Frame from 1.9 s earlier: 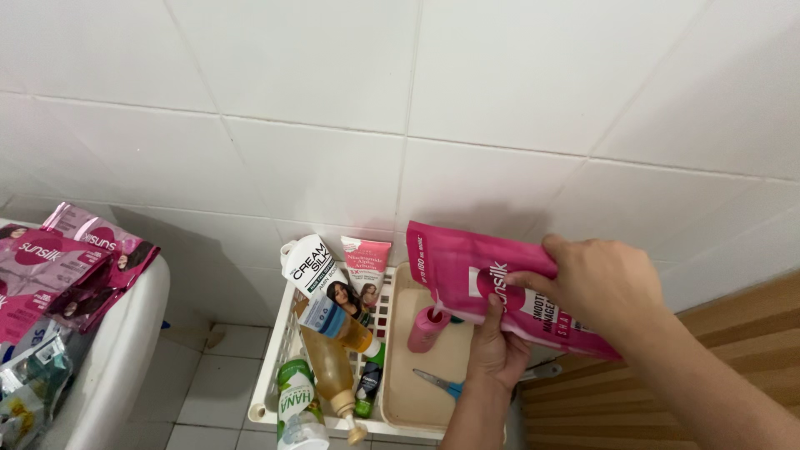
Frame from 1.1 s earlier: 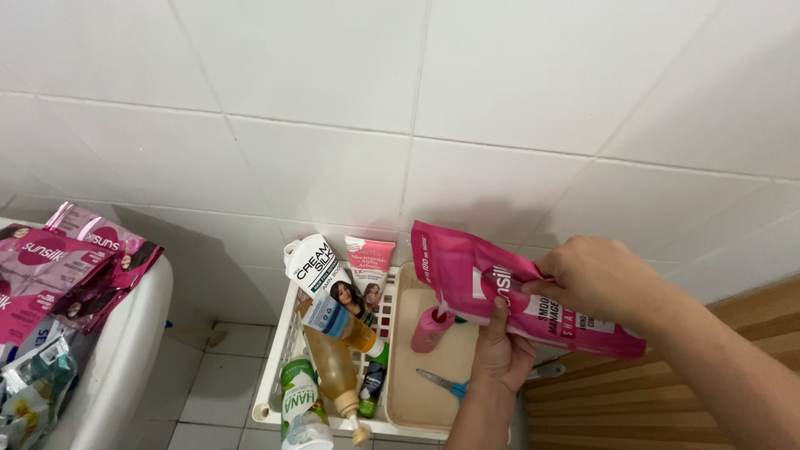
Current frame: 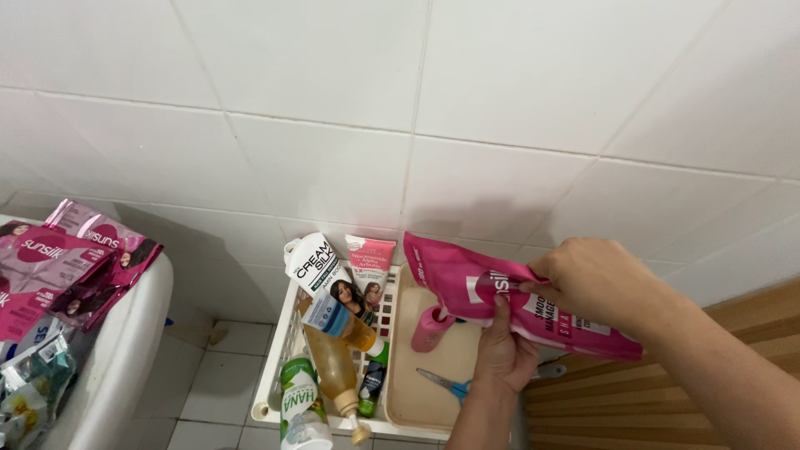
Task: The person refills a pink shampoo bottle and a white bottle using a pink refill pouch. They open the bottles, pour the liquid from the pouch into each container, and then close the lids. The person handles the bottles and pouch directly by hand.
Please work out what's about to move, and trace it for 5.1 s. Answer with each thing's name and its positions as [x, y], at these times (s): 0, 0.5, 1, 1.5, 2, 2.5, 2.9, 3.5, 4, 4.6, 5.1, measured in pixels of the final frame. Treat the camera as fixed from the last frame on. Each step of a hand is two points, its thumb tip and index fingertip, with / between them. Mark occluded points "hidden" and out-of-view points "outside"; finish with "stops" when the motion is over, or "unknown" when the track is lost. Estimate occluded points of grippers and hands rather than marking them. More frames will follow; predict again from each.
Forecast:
left hand: [497, 295]/[514, 285] [485, 296]/[519, 281] [482, 303]/[507, 288] [476, 299]/[495, 283] [475, 295]/[498, 279] [464, 296]/[499, 276] [464, 294]/[499, 276] [464, 294]/[498, 276] [463, 292]/[501, 274] [459, 298]/[494, 274] [460, 300]/[499, 277]
right hand: [527, 290]/[550, 290] [525, 290]/[549, 288] [529, 297]/[549, 294] [528, 297]/[548, 293] [525, 296]/[543, 290] [523, 296]/[542, 291] [526, 291]/[546, 287] [527, 289]/[554, 285] [527, 293]/[541, 291] [533, 288]/[532, 238] [571, 323]/[624, 285]

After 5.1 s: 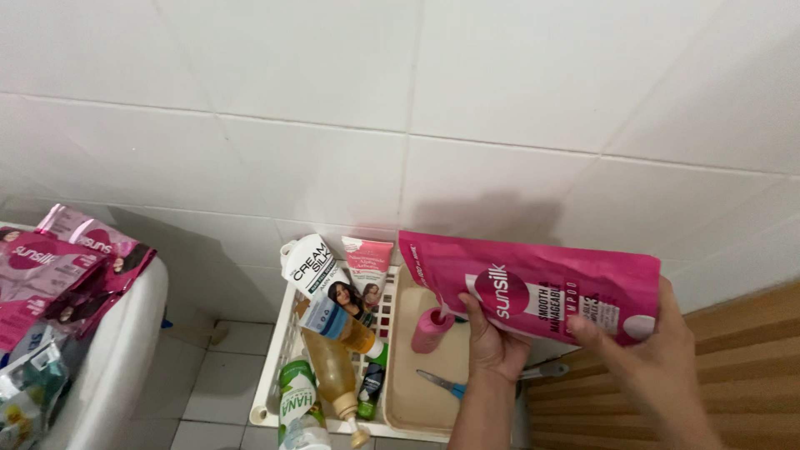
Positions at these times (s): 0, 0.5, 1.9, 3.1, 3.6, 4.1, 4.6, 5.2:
pink Sunsilk refill pouch: [525, 288] [521, 284] [520, 281] [523, 284] [530, 289] [531, 286] [538, 309] [540, 334]
left hand: [461, 299]/[500, 274] [459, 297]/[495, 269] [503, 293]/[505, 273] [480, 294]/[508, 275] [484, 296]/[506, 279] [466, 292]/[503, 273] [470, 309]/[491, 291] [501, 322]/[486, 298]
right hand: [574, 321]/[627, 282] [589, 270]/[600, 259] [594, 268]/[603, 252] [595, 267]/[607, 259] [604, 278]/[612, 270] [606, 281]/[611, 276] [618, 320]/[622, 318] [600, 372]/[602, 363]

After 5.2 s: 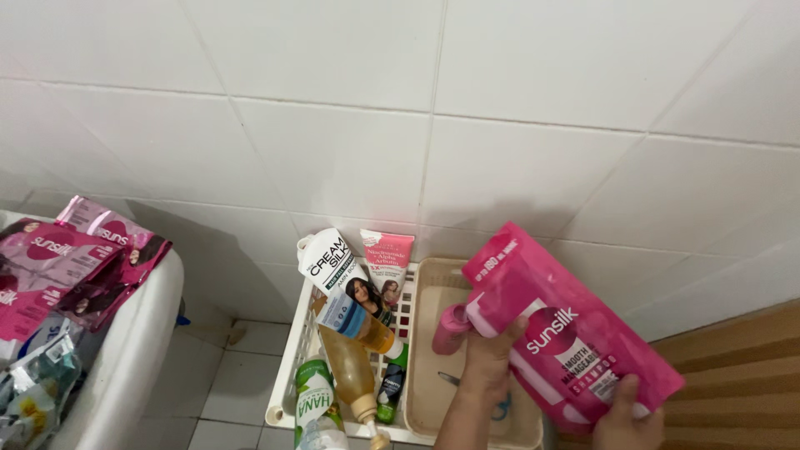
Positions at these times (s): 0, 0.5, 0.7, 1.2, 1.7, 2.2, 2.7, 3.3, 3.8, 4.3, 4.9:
pink Sunsilk refill pouch: [566, 333] [544, 307] [383, 270] [277, 295] [291, 314] [268, 315] stops
amber pump bottle: [350, 371] [350, 371] [350, 371] [350, 371] [350, 371] [350, 371] [353, 332] [358, 340] [336, 316] stops
left hand: [525, 319]/[507, 294] [537, 316]/[520, 305] [377, 296]/[374, 292] [287, 315]/[278, 310] [300, 343]/[283, 331] [304, 377]/[270, 351] [385, 370]/[345, 340] [393, 409]/[397, 398] [335, 314]/[335, 290] [337, 413]/[324, 390] [347, 402]/[335, 393]
right hand: [632, 375]/[633, 365] [535, 363]/[556, 331] [431, 358]/[480, 298] [476, 374]/[528, 322] [426, 338]/[472, 302] [441, 338]/[469, 313] [446, 341]/[470, 312] [445, 343]/[467, 313] [448, 343]/[471, 312] [443, 342]/[469, 315] [441, 340]/[474, 314]

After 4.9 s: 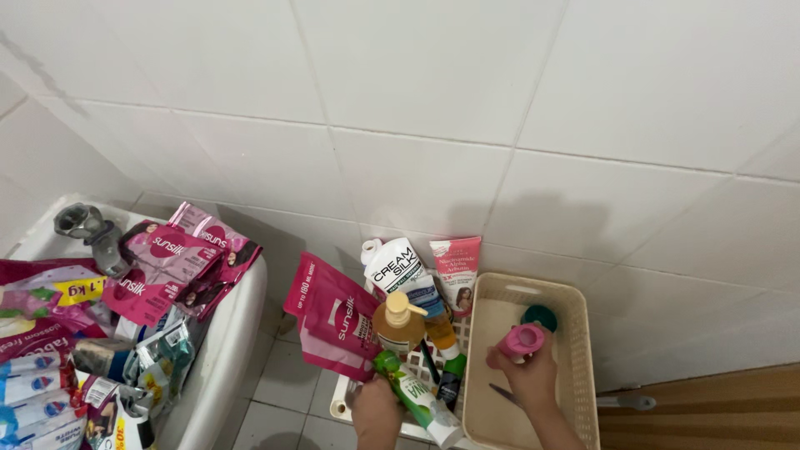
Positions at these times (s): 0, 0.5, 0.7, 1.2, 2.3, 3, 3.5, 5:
pink shampoo bottle: [516, 345] [531, 349] [522, 351] [570, 342] [590, 359] [577, 316] [598, 301] [608, 355]
translucent bottle cap: hidden [390, 395] [486, 331] [567, 296] [612, 283] [587, 250] [631, 219] hidden
left hand: [398, 403]/[386, 393] [389, 395]/[397, 374] [472, 334]/[479, 315] [572, 311]/[550, 285] [635, 306]/[650, 270] [599, 249]/[606, 232] [664, 204]/[674, 198] [741, 285]/[782, 303]
right hand: [493, 350]/[527, 327] [506, 360]/[532, 336] [501, 372]/[530, 336] [545, 352]/[590, 319] [569, 378]/[590, 314] [558, 321]/[597, 290] [577, 304]/[617, 264] [616, 406]/[627, 319]

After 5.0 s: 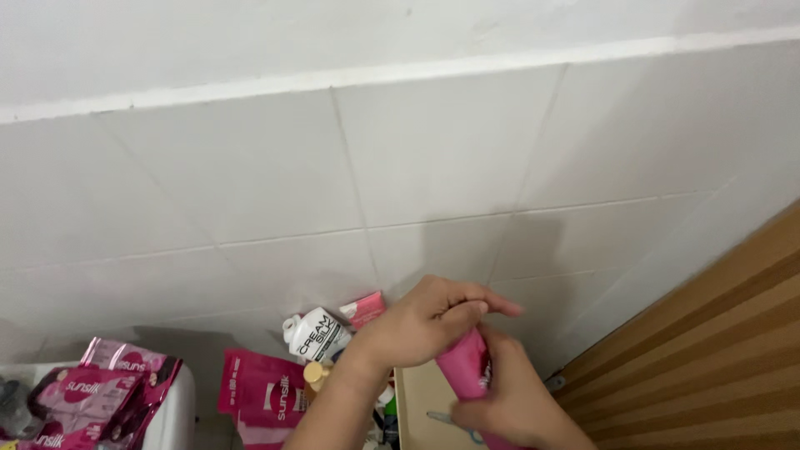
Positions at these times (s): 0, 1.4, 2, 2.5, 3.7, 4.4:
pink shampoo bottle: [469, 370] [448, 315] [426, 326] [392, 327] stops
translucent bottle cap: hidden [441, 296] [424, 302] [403, 312] stops
green and white Hana bottle: [363, 445] [363, 445] [363, 445] [363, 445] outside [417, 351]
left hand: [480, 310]/[512, 313] [450, 316]/[436, 278] [422, 315]/[421, 302] [274, 327]/[269, 311] outside/[356, 427] [324, 399]/[317, 382]
right hand: [459, 414]/[466, 340] [422, 319]/[443, 298] [465, 357]/[458, 331] [390, 374]/[388, 344] outside/[359, 434] [443, 349]/[441, 321]

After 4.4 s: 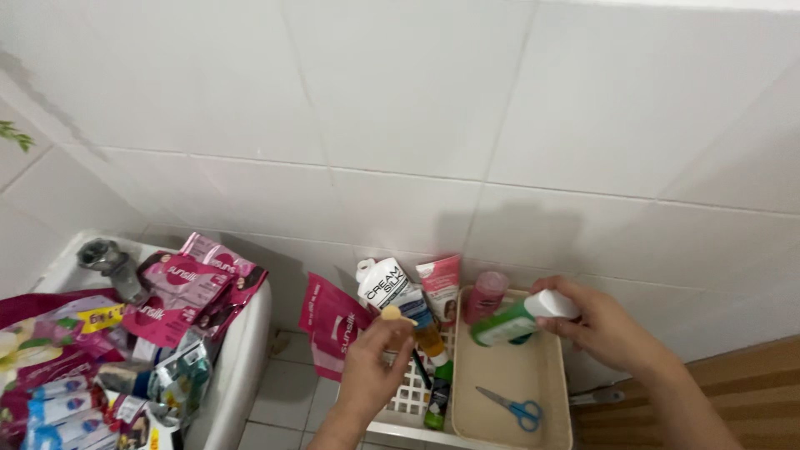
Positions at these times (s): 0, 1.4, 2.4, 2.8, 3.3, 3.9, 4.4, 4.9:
pink Sunsilk refill pouch: [335, 326] [335, 326] [335, 326] [335, 326] [337, 332] [336, 310] [504, 274] [575, 304]
green and white Hana bottle: [521, 318] hidden [484, 313] [484, 313] [484, 313] [484, 313] hidden hidden
white bottle with pink and blue label: [365, 269] [374, 262] [369, 232] [438, 284] [481, 352] stops
left hand: [412, 340]/[407, 322] [369, 277]/[378, 262] [367, 239]/[376, 200] [446, 330]/[428, 250] [316, 309]/[302, 308] [329, 281]/[316, 297] [476, 234]/[476, 255] [484, 300]/[489, 289]
right hand: [539, 323]/[538, 296] [474, 332]/[452, 318] [392, 287]/[416, 225] [416, 317]/[423, 279] [473, 371]/[475, 340] [499, 372]/[515, 335] [582, 301]/[533, 274] [662, 283]/[649, 282]

